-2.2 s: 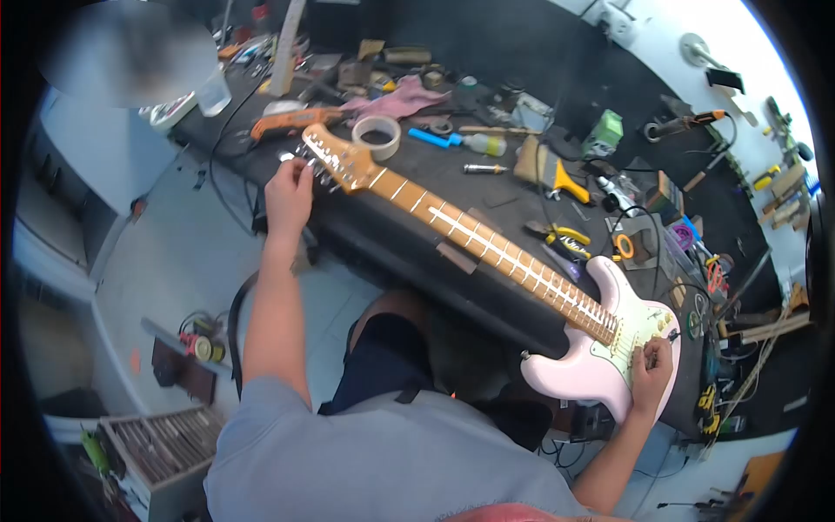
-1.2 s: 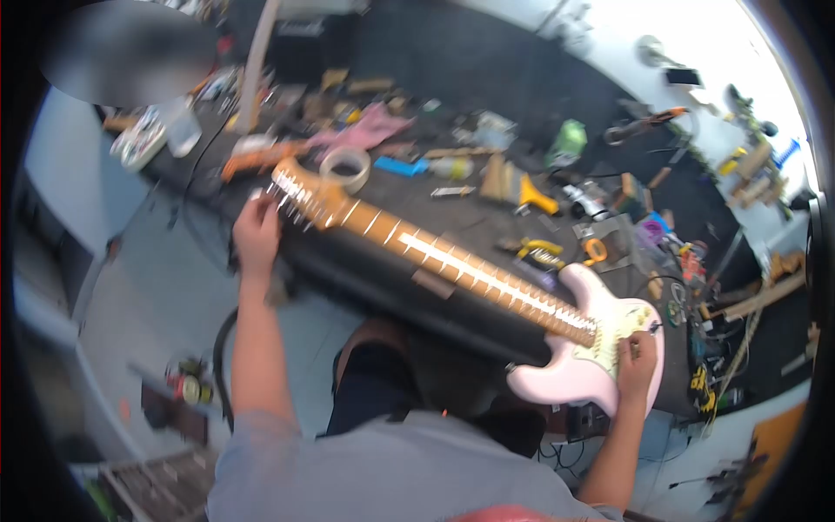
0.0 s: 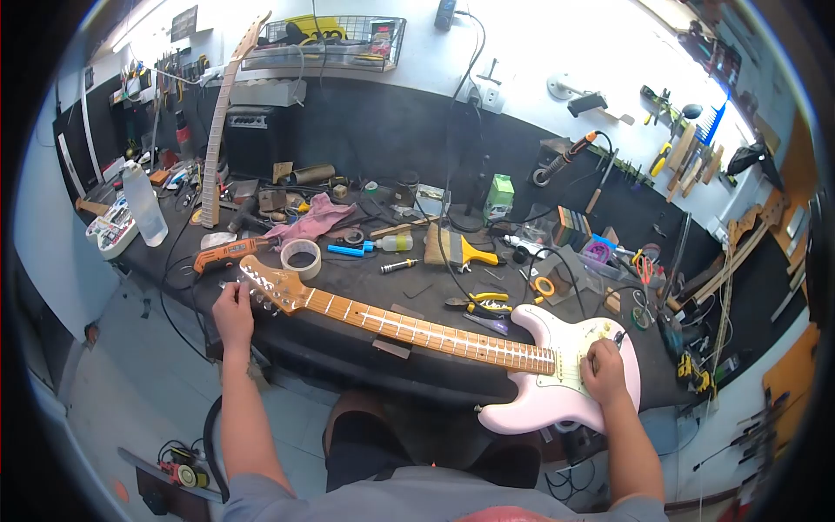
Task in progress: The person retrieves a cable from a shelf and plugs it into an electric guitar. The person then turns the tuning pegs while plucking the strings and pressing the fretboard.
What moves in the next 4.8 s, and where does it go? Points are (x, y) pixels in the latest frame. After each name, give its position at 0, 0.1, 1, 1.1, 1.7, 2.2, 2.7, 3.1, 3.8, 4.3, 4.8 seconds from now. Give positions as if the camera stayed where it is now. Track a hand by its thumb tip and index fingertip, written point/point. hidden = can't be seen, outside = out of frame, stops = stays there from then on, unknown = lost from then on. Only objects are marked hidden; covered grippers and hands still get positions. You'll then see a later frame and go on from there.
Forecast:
right hand: (586, 361)/(592, 360) (586, 361)/(593, 360) (586, 362)/(593, 361) (586, 362)/(593, 361) (586, 360)/(590, 358) (577, 362)/(583, 358) (577, 363)/(586, 360) (578, 363)/(587, 360) (578, 363)/(587, 360) (604, 337)/(609, 335) (578, 362)/(585, 358)

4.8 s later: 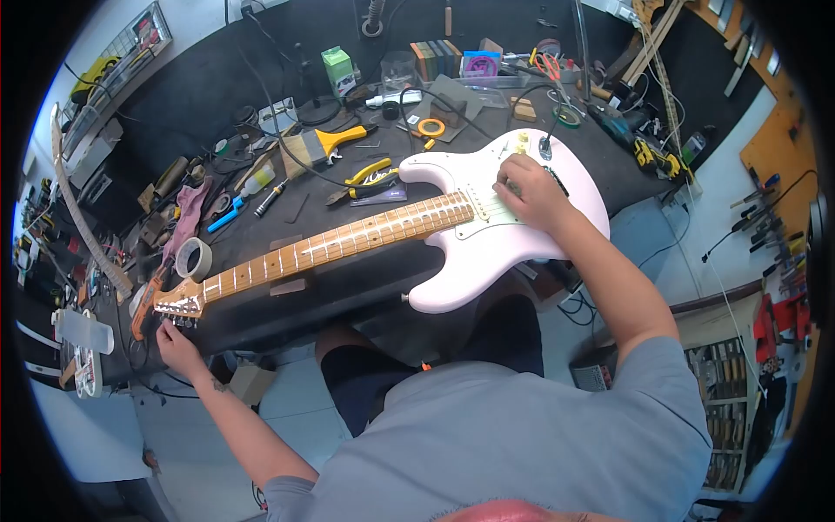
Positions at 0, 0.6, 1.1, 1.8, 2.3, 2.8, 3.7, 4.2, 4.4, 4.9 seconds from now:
pink electric guitar: (412, 221) (397, 225) (397, 225) (376, 232) (390, 227) (391, 227) (370, 235) (380, 233) stops
left hand: (164, 318)/(168, 321) (165, 320)/(173, 324) (164, 318)/(175, 326) (234, 297)/(218, 287) (276, 282)/(256, 270) (276, 279)/(256, 270) (174, 332)/(167, 322) (169, 328)/(163, 323) stops

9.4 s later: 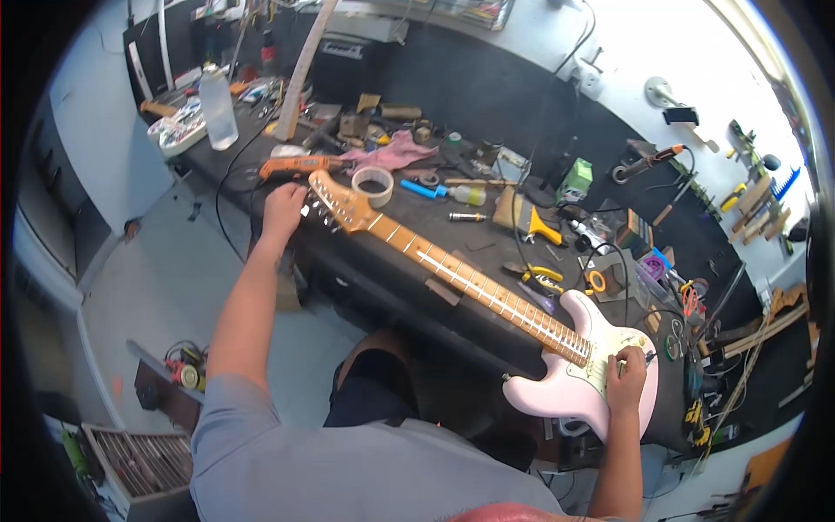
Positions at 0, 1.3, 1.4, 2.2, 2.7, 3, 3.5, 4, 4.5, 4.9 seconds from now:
pink electric guitar: (535, 322) (545, 325) (544, 326) (545, 327) (550, 329) (570, 342) (547, 328) (530, 315) stops
left hand: (302, 187)/(301, 194) (390, 257)/(385, 223) (391, 257)/(385, 223) (390, 259)/(385, 224) (386, 257)/(385, 219) (395, 253)/(395, 219) (406, 282)/(421, 245) (405, 306)/(437, 264) stops
right hand: (612, 361)/(620, 362) (607, 379)/(620, 379) (608, 377)/(621, 376) (607, 380)/(620, 374) (616, 376)/(625, 371) (649, 385)/(654, 390) (542, 359)/(559, 341) (526, 344)/(531, 327) stops

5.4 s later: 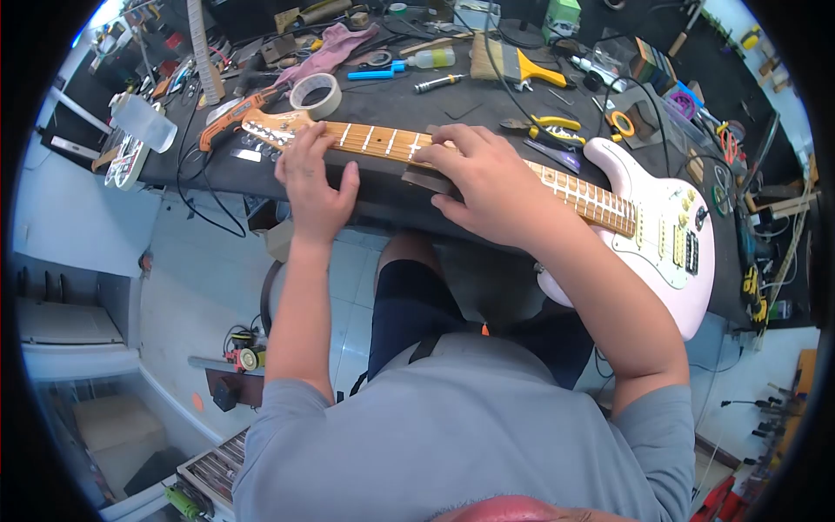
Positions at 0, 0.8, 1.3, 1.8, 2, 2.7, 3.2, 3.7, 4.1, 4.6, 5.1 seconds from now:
pink electric guitar: (555, 187) (527, 188) (528, 188) (530, 188) (530, 187) (528, 187) (529, 186) (530, 187) (528, 186) (507, 175) (567, 192)
left hand: (352, 168)/(333, 135) (355, 170)/(332, 142) (358, 170)/(332, 136) (361, 169)/(336, 134) (360, 167)/(334, 132) (367, 160)/(338, 127) (369, 157)/(338, 126) (369, 156)/(341, 120) (369, 157)/(333, 120) (367, 161)/(326, 118) (351, 160)/(334, 124)
right hand: (444, 193)/(427, 155) (415, 181)/(404, 157) (412, 184)/(400, 151) (410, 180)/(401, 146) (409, 177)/(402, 145) (404, 169)/(401, 139) (405, 169)/(400, 140) (404, 168)/(401, 136) (410, 163)/(415, 137) (501, 188)/(503, 170) (648, 225)/(650, 217)

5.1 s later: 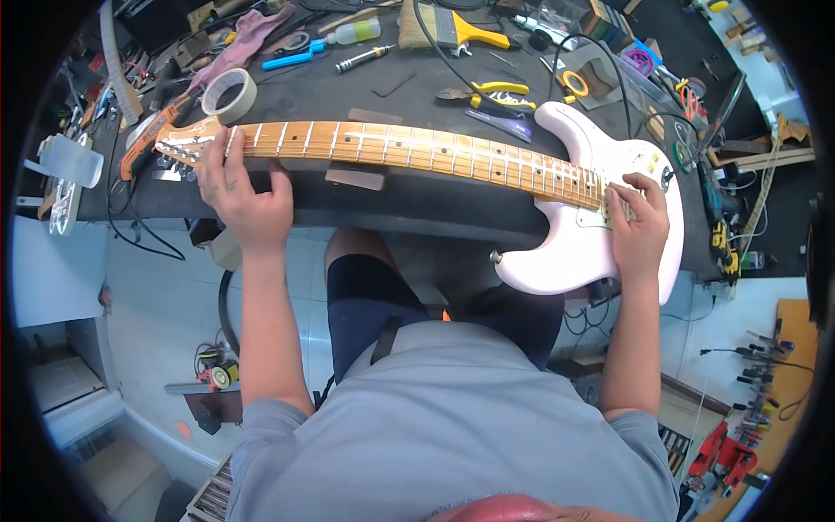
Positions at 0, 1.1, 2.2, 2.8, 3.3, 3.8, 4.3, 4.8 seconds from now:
pink electric guitar: (522, 170) (530, 172) (511, 166) (502, 166) (502, 166) (524, 172) stops
left hand: (270, 164)/(243, 128) (165, 169)/(159, 166) (313, 213)/(290, 148) (331, 230)/(315, 150) (208, 170)/(177, 144) (197, 185)/(194, 185) (204, 184)/(198, 185) (204, 183)/(199, 185)
right hand: (614, 195)/(616, 186) (616, 202)/(629, 192) (510, 210)/(505, 184) (511, 208)/(505, 184) (561, 203)/(572, 178) (625, 217)/(634, 209) (631, 226)/(644, 217) (637, 221)/(646, 216)

